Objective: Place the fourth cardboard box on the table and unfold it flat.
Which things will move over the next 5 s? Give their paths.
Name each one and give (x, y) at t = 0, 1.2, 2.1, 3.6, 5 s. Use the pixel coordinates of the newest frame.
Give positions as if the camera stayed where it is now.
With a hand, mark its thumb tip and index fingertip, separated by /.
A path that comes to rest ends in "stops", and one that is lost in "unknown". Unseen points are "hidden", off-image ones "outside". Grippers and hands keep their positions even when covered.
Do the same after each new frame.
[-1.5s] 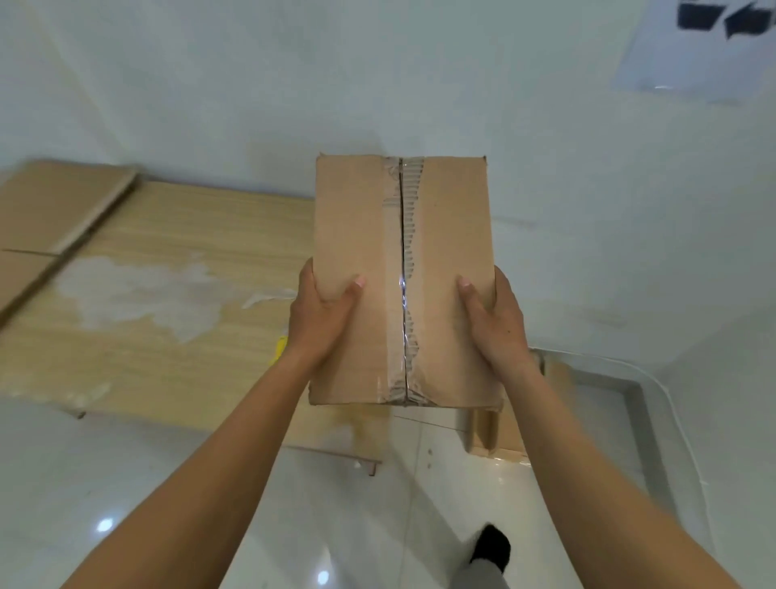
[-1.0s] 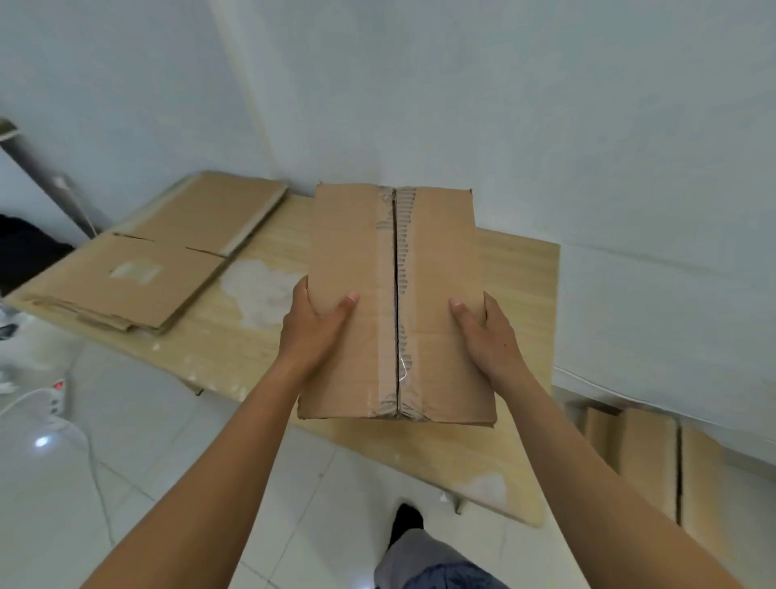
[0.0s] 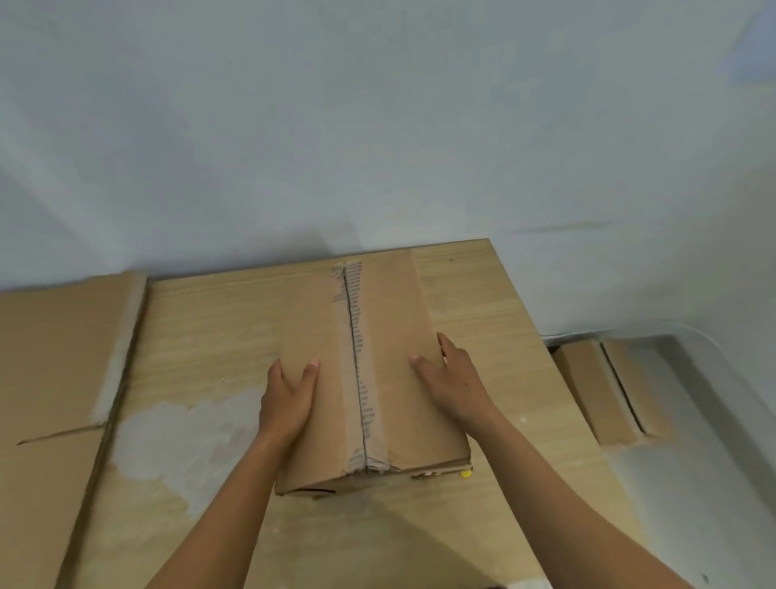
brown taped cardboard box: (363, 376) (269, 382) (286, 392) (286, 387) (278, 385)
yellow-handled knife: (464, 471) (464, 471) (464, 471) (396, 340) hidden
left hand: (312, 358)/(286, 355) (243, 341)/(242, 301) (239, 357)/(232, 337) (268, 357)/(276, 326) (255, 345)/(268, 317)
right hand: (407, 352)/(421, 336) (283, 332)/(297, 311) (332, 358)/(356, 329) (396, 335)/(403, 336) (292, 310)/(295, 313)

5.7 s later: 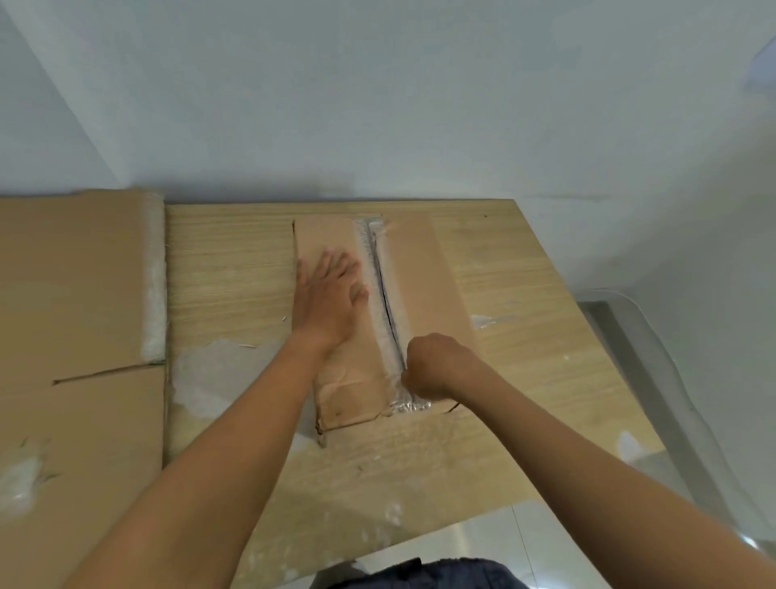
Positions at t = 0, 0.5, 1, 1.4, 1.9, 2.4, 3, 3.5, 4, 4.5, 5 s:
brown taped cardboard box: (386, 322) (386, 323) (388, 322) (386, 282) (377, 301) (399, 295) (403, 296) (402, 295) (403, 297) (385, 295) (376, 277)
yellow-handled knife: hidden (453, 415) (435, 329) (463, 278) (460, 294) (527, 294) (517, 303) (525, 320) (558, 324) (483, 289) (451, 242)
left hand: (365, 283)/(355, 254) (364, 282)/(358, 255) (372, 249)/(362, 223) (376, 239)/(360, 207) (339, 283)/(300, 252) (478, 329)/(446, 287) (462, 327)/(439, 290) (455, 325)/(439, 291) (454, 314)/(436, 291) (337, 273)/(308, 249) (349, 244)/(318, 207)
right hand: (407, 368)/(417, 370) (448, 408)/(458, 428) (438, 333)/(434, 334) (463, 282)/(461, 289) (453, 297)/(448, 296) (515, 288)/(504, 298) (497, 302)/(493, 319) (501, 321)/(503, 342) (536, 324)/(532, 341) (468, 291)/(454, 282) (448, 254)/(444, 252)

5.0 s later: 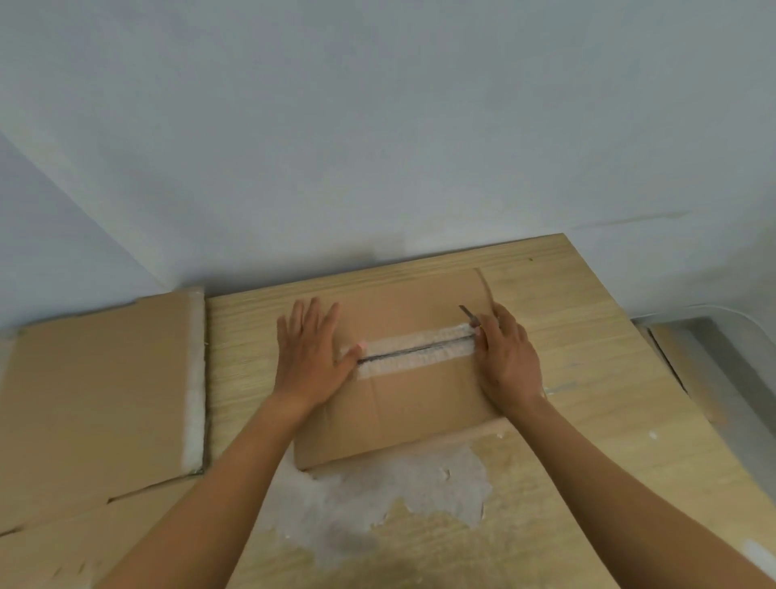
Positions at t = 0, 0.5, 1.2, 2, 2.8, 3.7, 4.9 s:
brown taped cardboard box: (400, 367) (415, 396) (417, 380) (410, 411) (384, 382) (405, 387) (401, 399)
yellow-handled knife: (479, 324) (489, 304) (460, 355) hidden (533, 363) (540, 363) (622, 447)
left hand: (365, 340)/(334, 298) (393, 343)/(364, 323) (369, 366)/(333, 358) (375, 337)/(348, 295) (361, 358)/(332, 331) (486, 408)/(464, 363) (493, 418)/(462, 362)
right hand: (480, 332)/(477, 325) (490, 313)/(485, 303) (459, 349)/(453, 343) (419, 343)/(415, 347) (522, 356)/(506, 348) (514, 357)/(521, 380) (610, 443)/(611, 436)

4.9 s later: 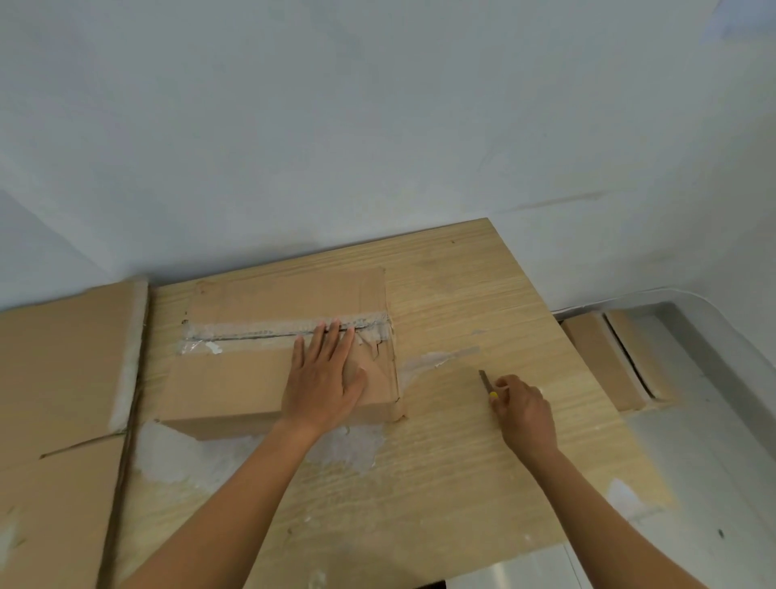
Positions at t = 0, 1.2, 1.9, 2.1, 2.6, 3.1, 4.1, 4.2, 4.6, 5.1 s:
brown taped cardboard box: (281, 352) (292, 367) (262, 387) (249, 391) (251, 386) (253, 384) (214, 402) (220, 398) (244, 390) (259, 383)
left hand: (361, 366)/(348, 323) (312, 377)/(294, 338) (221, 382)/(252, 336) (235, 386)/(220, 342) (251, 399)/(215, 355) (256, 396)/(218, 349) (97, 378)/(98, 329) (81, 382)/(81, 333) (156, 399)/(159, 358) (193, 392)/(167, 345)
right hand: (495, 396)/(498, 391) (343, 321)/(340, 293) (308, 396)/(336, 352) (285, 417)/(319, 372) (266, 392)/(293, 351) (247, 389)/(293, 342) (317, 335)/(317, 297) (341, 332)/(336, 296) (380, 358)/(378, 320) (327, 358)/(354, 320)

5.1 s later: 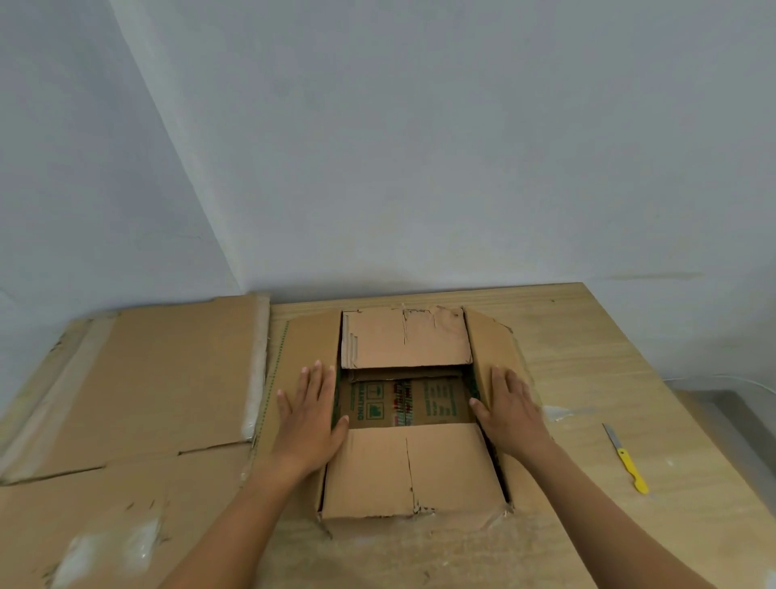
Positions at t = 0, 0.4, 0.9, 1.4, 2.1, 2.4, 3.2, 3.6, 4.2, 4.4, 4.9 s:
brown taped cardboard box: (406, 410) (419, 410) (464, 413) (474, 408) (470, 402) (457, 407) (461, 435) (461, 439) (462, 432) (465, 437) (485, 456)
left hand: (346, 410)/(325, 361) (376, 367)/(376, 328) (424, 297)/(424, 283) (428, 322)/(417, 286) (439, 409)/(418, 369) (424, 457)/(404, 405) (475, 502)/(476, 514) (490, 588)/(461, 528) (378, 461)/(326, 420) (343, 446)/(323, 418) (415, 409)/(387, 358)
right hand: (472, 396)/(495, 362) (494, 385)/(496, 350) (549, 392)/(544, 357) (545, 401)/(543, 365) (539, 383)/(537, 367) (508, 404)/(503, 393) (563, 513)/(557, 528) (524, 572)/(522, 500) (501, 566)/(497, 522) (504, 574)/(497, 525) (483, 471)/(473, 444)

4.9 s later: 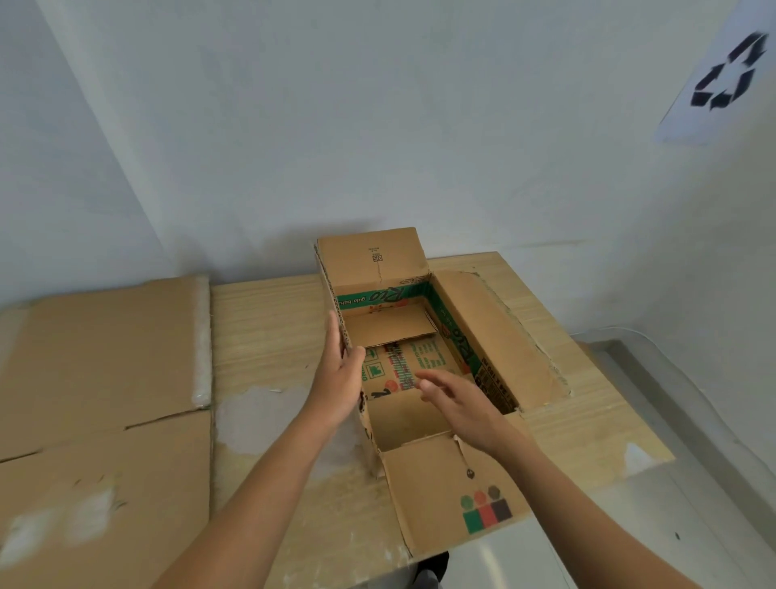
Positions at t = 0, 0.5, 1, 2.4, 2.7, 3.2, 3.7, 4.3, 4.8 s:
brown taped cardboard box: (418, 370) (420, 366) (420, 362) (423, 334) (418, 332) (412, 333) (404, 331) (436, 315) (431, 321)
left hand: (359, 339)/(332, 302) (374, 332)/(367, 309) (369, 342)/(359, 315) (438, 298)/(432, 273) (412, 288)/(417, 270) (379, 298)/(352, 301) (318, 280)/(310, 245) (482, 272)/(453, 235) (422, 276)/(438, 260)
right hand: (418, 384)/(410, 369) (358, 346)/(376, 310) (379, 355)/(380, 300) (482, 285)/(490, 256) (420, 306)/(416, 281) (423, 303)/(422, 278) (423, 303)/(421, 279) (492, 252)/(484, 235) (426, 263)/(424, 249)

